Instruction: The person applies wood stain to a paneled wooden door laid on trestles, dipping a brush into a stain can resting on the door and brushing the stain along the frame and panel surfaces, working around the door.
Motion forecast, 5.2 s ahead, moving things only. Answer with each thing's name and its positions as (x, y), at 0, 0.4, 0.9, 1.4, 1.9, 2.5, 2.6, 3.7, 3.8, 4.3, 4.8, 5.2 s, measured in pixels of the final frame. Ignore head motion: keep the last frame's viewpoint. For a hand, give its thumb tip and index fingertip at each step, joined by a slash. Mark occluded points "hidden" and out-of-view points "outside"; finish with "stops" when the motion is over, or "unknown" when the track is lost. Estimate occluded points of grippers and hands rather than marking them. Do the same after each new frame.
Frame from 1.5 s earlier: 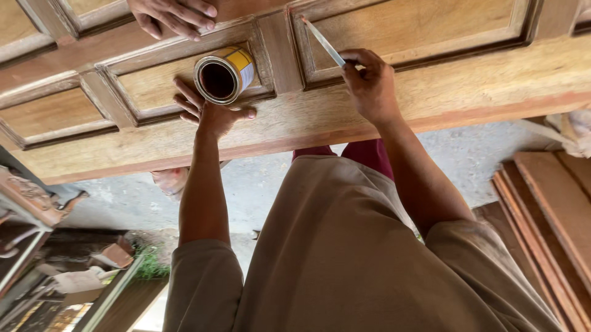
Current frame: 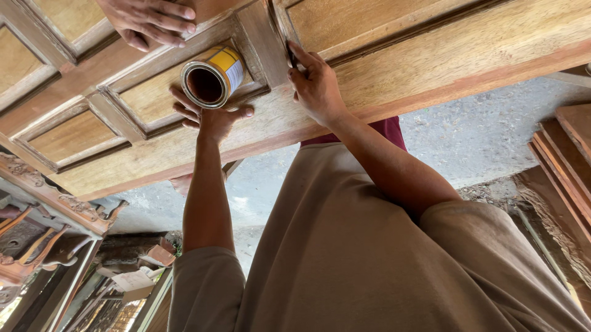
slim metal applicator blade: (285, 41) (279, 36) (284, 40) (292, 42) (290, 40) (299, 35) (297, 30) (308, 21) (312, 23) (329, 30) (297, 40) (298, 42)
left hand: (253, 111)/(195, 76) (255, 110)/(204, 79) (253, 111)/(188, 77) (253, 111)/(190, 77) (254, 111)/(198, 75) (256, 110)/(198, 75) (256, 110)/(199, 75) (258, 109)/(202, 73) (258, 109)/(201, 73) (260, 108)/(202, 70) stops
right hand: (293, 70)/(291, 42) (282, 67)/(282, 39) (295, 65)/(289, 40) (305, 61)/(294, 38) (302, 58)/(291, 35) (314, 47)/(304, 30) (317, 42)/(304, 28) (333, 32)/(316, 18) (334, 34)/(317, 19) (347, 40)/(333, 30) (310, 58)/(300, 37) (314, 56)/(302, 37)

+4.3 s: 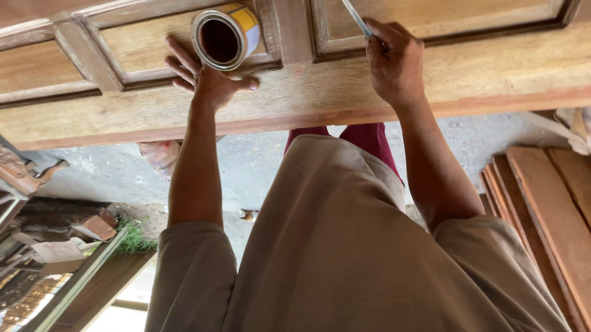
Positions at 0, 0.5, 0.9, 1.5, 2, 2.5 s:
slim metal applicator blade: (358, 20) (320, 23) (321, 24) (319, 36) stops
right hand: (374, 36)/(363, 21) (329, 44)/(324, 20) (334, 44)/(327, 20) (329, 49)/(321, 22) (328, 51)/(323, 24) (325, 48)/(318, 21)

